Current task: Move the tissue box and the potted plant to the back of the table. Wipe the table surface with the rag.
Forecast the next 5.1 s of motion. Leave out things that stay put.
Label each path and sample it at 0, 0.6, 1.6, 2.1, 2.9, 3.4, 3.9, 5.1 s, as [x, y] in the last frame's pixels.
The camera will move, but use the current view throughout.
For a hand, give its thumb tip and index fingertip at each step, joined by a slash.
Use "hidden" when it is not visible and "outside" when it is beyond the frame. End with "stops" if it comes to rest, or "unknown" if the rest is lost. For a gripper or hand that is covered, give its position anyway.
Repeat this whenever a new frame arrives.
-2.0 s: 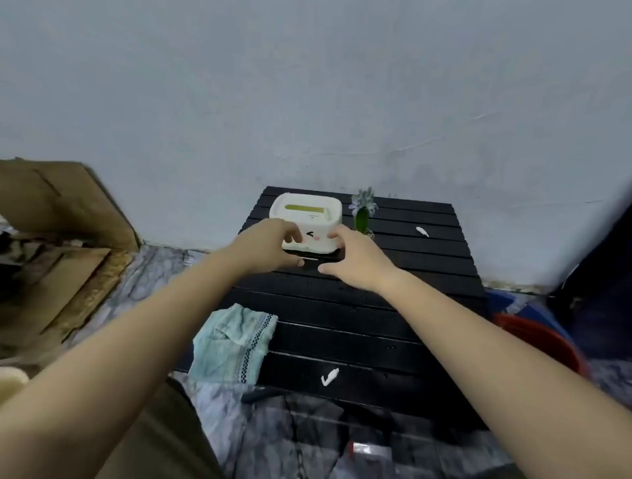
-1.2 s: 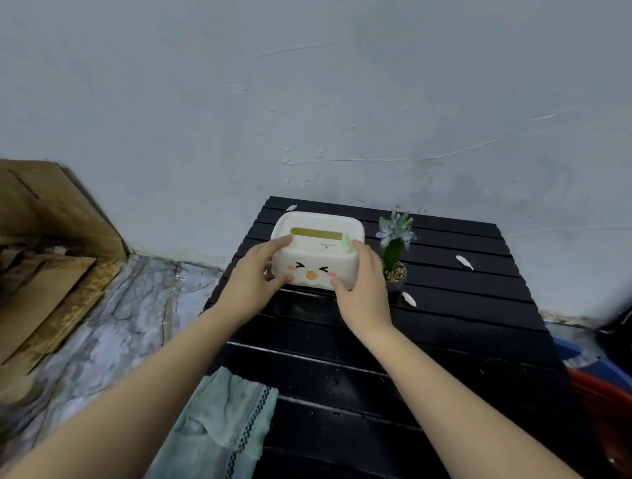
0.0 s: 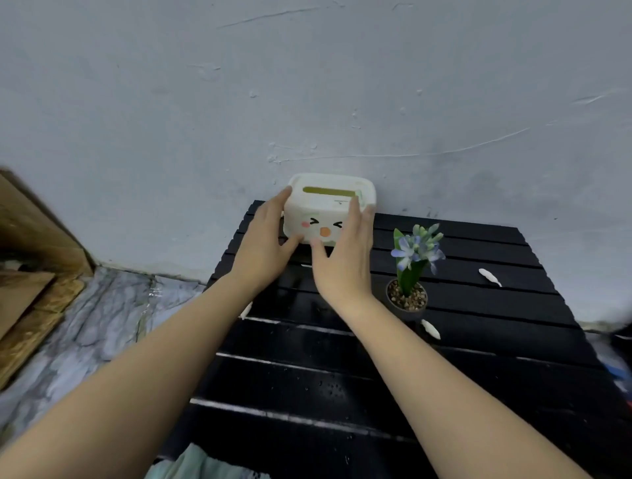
small potted plant with blue flowers: [410, 277] [410, 277] [410, 203] [402, 205] stops
light blue-green rag: [202, 466] [202, 466] [202, 466] [202, 466] [202, 466] [269, 443] [169, 385] [237, 321]
left hand: [301, 235]/[289, 189] [362, 294]/[354, 271] [368, 309]/[356, 288] [369, 305]/[355, 289] outside outside/[287, 472] [180, 446]/[173, 407] [239, 344]/[246, 322]
right hand: [318, 236]/[357, 194] [383, 342]/[392, 307] [387, 233]/[387, 212] [379, 247]/[384, 211] outside outside outside outside/[450, 470]

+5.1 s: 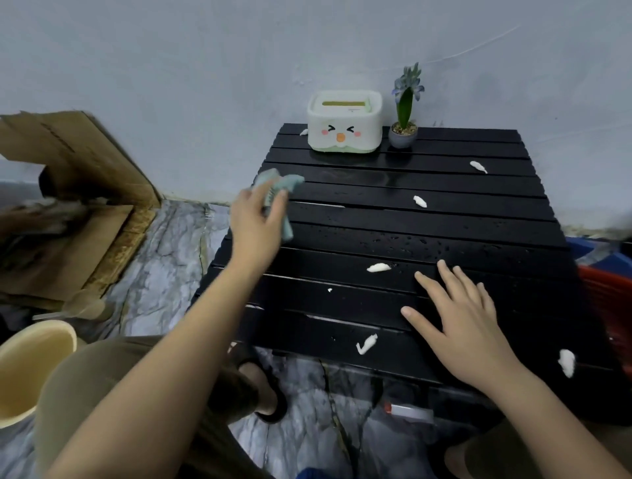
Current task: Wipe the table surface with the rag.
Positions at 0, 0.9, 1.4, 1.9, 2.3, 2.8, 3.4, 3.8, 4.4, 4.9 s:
light blue-green rag: [278, 198] [410, 206] [299, 193] [297, 246] [435, 255] [259, 298] [397, 280] [428, 243] [299, 324] [414, 307]
white paper scrap: [378, 268] [378, 268] [378, 268] [378, 268] [450, 274] [450, 276] [452, 273] [478, 256] stops
white paper scrap: [420, 201] [446, 206] [454, 208] stops
left hand: [281, 191]/[284, 186] [429, 215]/[422, 209] [314, 183]/[304, 176] [311, 242]/[302, 223] [446, 248]/[440, 239] [273, 282]/[287, 261] [434, 282]/[433, 255] [446, 228]/[442, 220] [336, 365]/[355, 326] [464, 311]/[464, 287]
right hand: [408, 306]/[418, 269] [429, 284]/[454, 252] [432, 293]/[454, 256] [432, 300]/[454, 261] [441, 322]/[466, 278] [438, 341]/[470, 292] [440, 344]/[478, 295] [443, 349]/[478, 298] [441, 357]/[486, 302] [458, 355]/[488, 306]

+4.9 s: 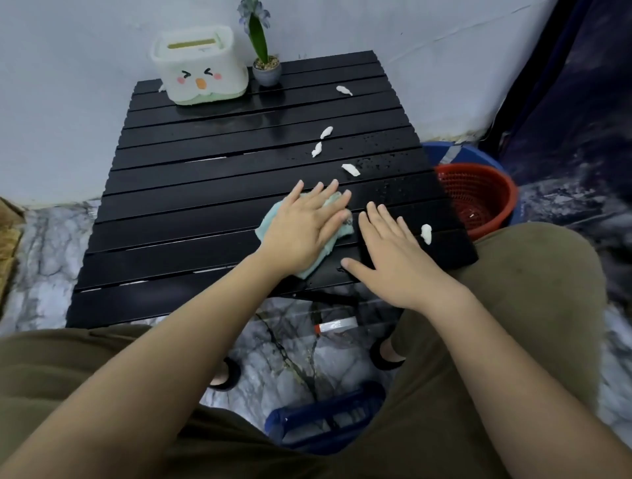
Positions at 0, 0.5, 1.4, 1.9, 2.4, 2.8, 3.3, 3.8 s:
light blue-green rag: [308, 231] [286, 232] [437, 174] [352, 238] [415, 242] [457, 191] [295, 169] [342, 166]
thick white paper scrap: [427, 234] [427, 234] [427, 234] [427, 234] [442, 220] hidden hidden hidden
left hand: [341, 217]/[343, 198] [300, 232]/[300, 179] [443, 182]/[434, 167] [347, 248]/[359, 210] [421, 248]/[421, 210] [462, 179]/[454, 178] [295, 146]/[299, 143] [349, 168]/[343, 144]
right hand: [343, 255]/[361, 207] [405, 266]/[458, 193] [419, 268]/[470, 213] [421, 269]/[468, 218] [424, 267]/[455, 226] [422, 268]/[458, 219] [403, 226]/[444, 179] [401, 226]/[445, 176]

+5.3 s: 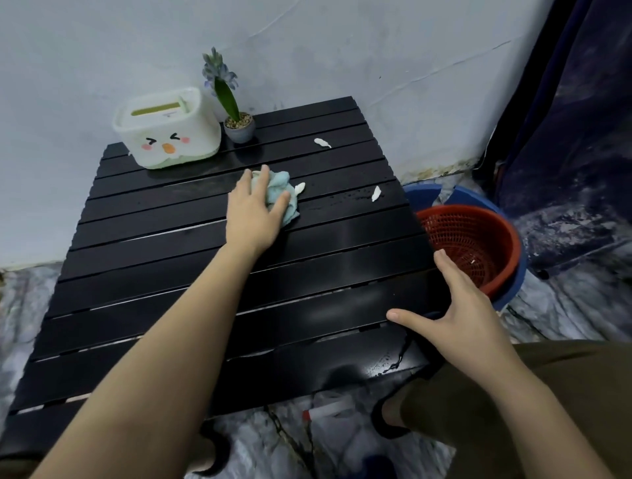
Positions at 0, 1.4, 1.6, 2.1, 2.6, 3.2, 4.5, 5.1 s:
light blue-green rag: [276, 196] [308, 183] [373, 176] [341, 240] [369, 338] [452, 259] [376, 231] [314, 209]
left hand: [284, 191]/[265, 165] [317, 181]/[303, 174] [382, 178]/[372, 163] [348, 238]/[354, 220] [372, 357]/[388, 318] [459, 263]/[454, 237] [380, 223]/[373, 211] [327, 214]/[313, 189]
right hand: [388, 316]/[436, 245] [390, 315]/[435, 243] [390, 314]/[435, 242] [402, 349]/[441, 259] [426, 375]/[459, 288] [429, 376]/[483, 286] [427, 367]/[453, 285] [397, 306]/[440, 247]

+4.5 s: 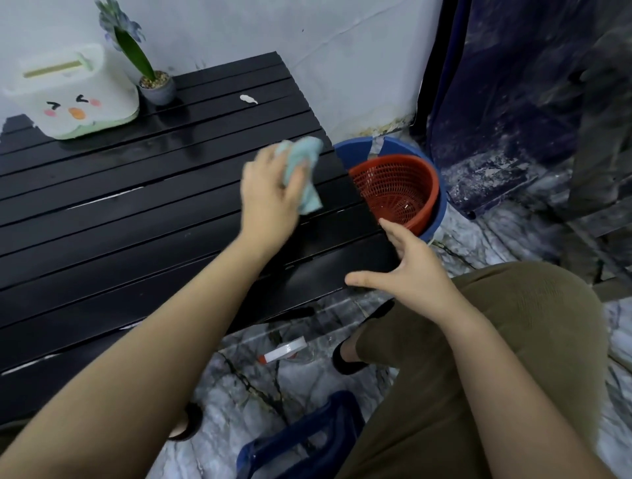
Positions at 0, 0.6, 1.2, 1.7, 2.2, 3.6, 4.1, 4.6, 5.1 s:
light blue-green rag: [300, 173] [244, 162] [329, 138] [82, 252] [231, 185] [115, 154] [239, 117] [308, 111] [159, 166]
left hand: [300, 163]/[297, 156] [256, 165]/[241, 142] [327, 133]/[328, 124] [77, 222]/[65, 208] [244, 186]/[221, 166] [122, 152]/[97, 147] [252, 124]/[233, 119] [302, 122]/[305, 103] [171, 165]/[156, 134]
right hand: [347, 281]/[374, 216] [323, 238]/[360, 183] [321, 238]/[359, 181] [299, 236]/[336, 179] [303, 236]/[339, 182] [234, 201]/[257, 159] [229, 200]/[258, 155] [235, 201]/[257, 155] [254, 199]/[273, 152]

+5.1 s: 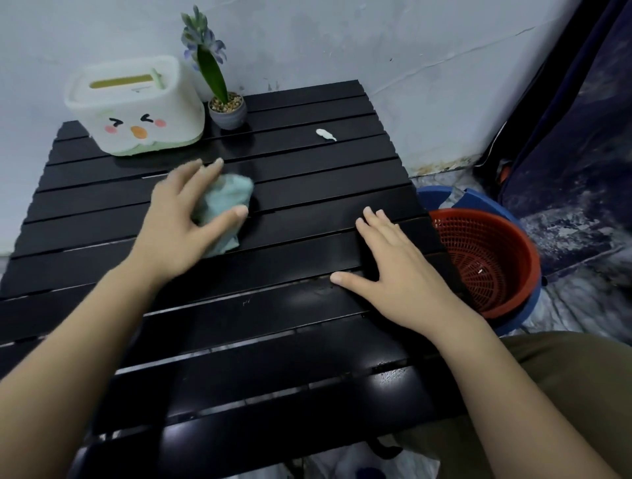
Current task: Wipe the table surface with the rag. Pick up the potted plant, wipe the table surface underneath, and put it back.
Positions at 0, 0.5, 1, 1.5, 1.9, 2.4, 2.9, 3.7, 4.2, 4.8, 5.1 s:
small potted plant with blue flowers: [214, 76] [214, 76] [214, 76] [214, 76] [214, 76] [214, 76] [217, 69] [301, 3] [327, 8] [334, 6] [344, 0]
light blue-green rag: [223, 209] [353, 198] [264, 245] [427, 217] [393, 201] [166, 151] [179, 169] [243, 128] [338, 139] [267, 109] [326, 101]
white paper scrap: [326, 134] [326, 134] [326, 134] [326, 134] [326, 134] [326, 134] [326, 134] [326, 134] [358, 155] [367, 165] [367, 165]
left hand: [238, 212]/[224, 171] [361, 205]/[352, 190] [283, 249]/[271, 219] [444, 226]/[436, 208] [405, 183]/[386, 206] [159, 120]/[155, 161] [202, 166]/[180, 160] [265, 123]/[232, 108] [340, 147]/[346, 136] [282, 106]/[253, 92] [336, 104]/[322, 88]
right hand: [333, 271]/[358, 211] [353, 279]/[386, 221] [401, 291]/[441, 234] [400, 290]/[453, 221] [384, 269]/[440, 199] [222, 129]/[223, 107] [216, 122]/[212, 102] [288, 68]/[287, 48] [309, 68]/[309, 48] [316, 67]/[315, 48] [327, 60]/[326, 40]

